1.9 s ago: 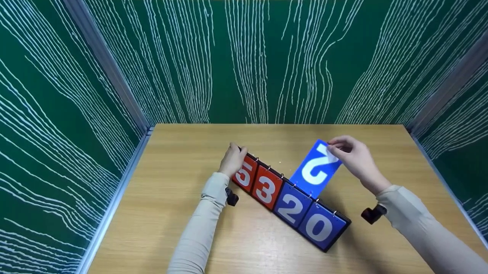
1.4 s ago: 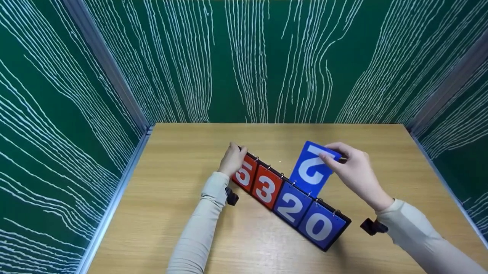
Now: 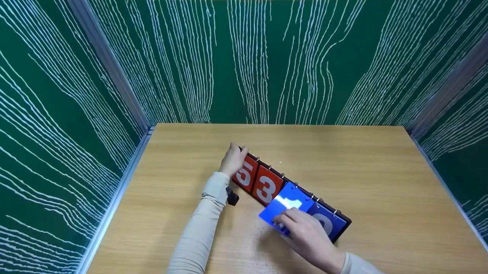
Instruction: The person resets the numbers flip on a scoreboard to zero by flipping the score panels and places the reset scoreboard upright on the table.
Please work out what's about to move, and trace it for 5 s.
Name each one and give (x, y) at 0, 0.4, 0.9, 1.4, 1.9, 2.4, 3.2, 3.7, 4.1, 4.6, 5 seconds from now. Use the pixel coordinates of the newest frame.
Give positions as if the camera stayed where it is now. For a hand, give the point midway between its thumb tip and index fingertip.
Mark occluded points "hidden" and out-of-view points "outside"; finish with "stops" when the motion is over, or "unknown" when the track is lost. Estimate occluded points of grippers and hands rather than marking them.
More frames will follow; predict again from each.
right hand: (284, 226) (285, 226) (293, 222) (292, 224) (294, 221) (294, 225) (295, 226) (294, 227) (294, 228) (292, 210) (306, 169)

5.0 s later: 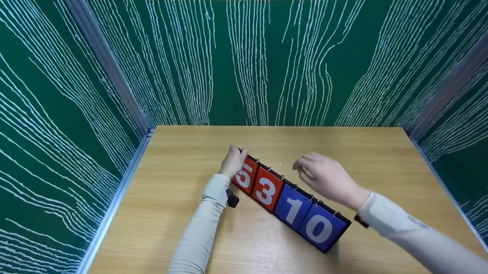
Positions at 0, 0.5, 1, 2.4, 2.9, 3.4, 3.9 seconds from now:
blue number card (1 and 0): hidden hidden hidden hidden (306, 189) (308, 183) (310, 179)
right hand: (305, 170) (311, 158) (308, 171) (302, 189) (308, 179) (314, 168) (318, 162)

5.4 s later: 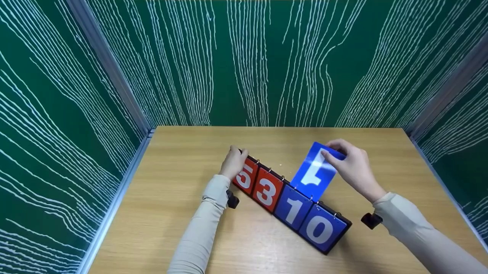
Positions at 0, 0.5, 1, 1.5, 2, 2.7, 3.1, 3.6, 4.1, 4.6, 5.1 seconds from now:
blue number card (1 and 0): (316, 171) (309, 174) (303, 180) (297, 188) (286, 197) (290, 208) stops
right hand: (333, 148) (320, 158) (310, 169) (298, 184) (282, 210) (287, 225) (289, 223) (291, 222) (294, 224) (291, 227) (291, 228)

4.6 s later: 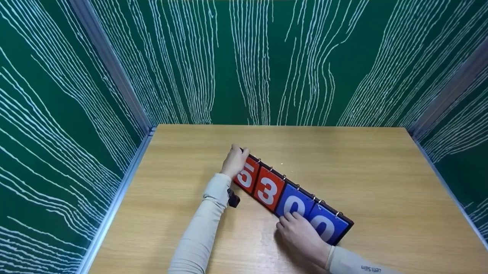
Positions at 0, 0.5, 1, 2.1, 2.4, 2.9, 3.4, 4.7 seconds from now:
right hand: (293, 226) (293, 227) (290, 230) (290, 169) (289, 154) (281, 166) (280, 171) (284, 183)

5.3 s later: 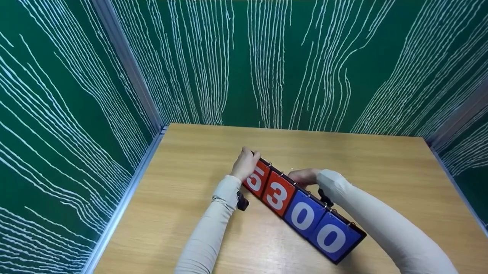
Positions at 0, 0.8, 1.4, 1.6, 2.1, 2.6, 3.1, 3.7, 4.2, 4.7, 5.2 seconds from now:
red number card (3 and 2): hidden hidden (300, 182) (299, 180) (300, 171) (300, 164) (302, 161) (299, 156) (294, 155) (288, 160) (278, 164)
right hand: (296, 190) (293, 186) (304, 175) (304, 173) (308, 159) (317, 149) (321, 145) (320, 136) (310, 138) (299, 149) (288, 164)

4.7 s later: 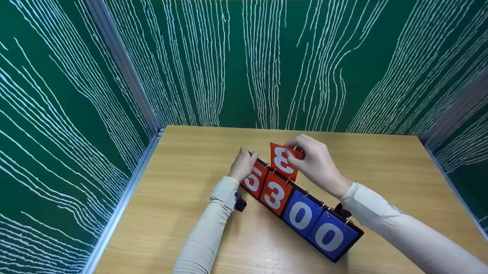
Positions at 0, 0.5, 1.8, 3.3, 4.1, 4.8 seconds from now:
red number card (3 and 2): (284, 161) (274, 165) (267, 190) (276, 192) stops
right hand: (296, 149) (285, 164) (267, 207) (279, 210) (277, 218) (274, 220)

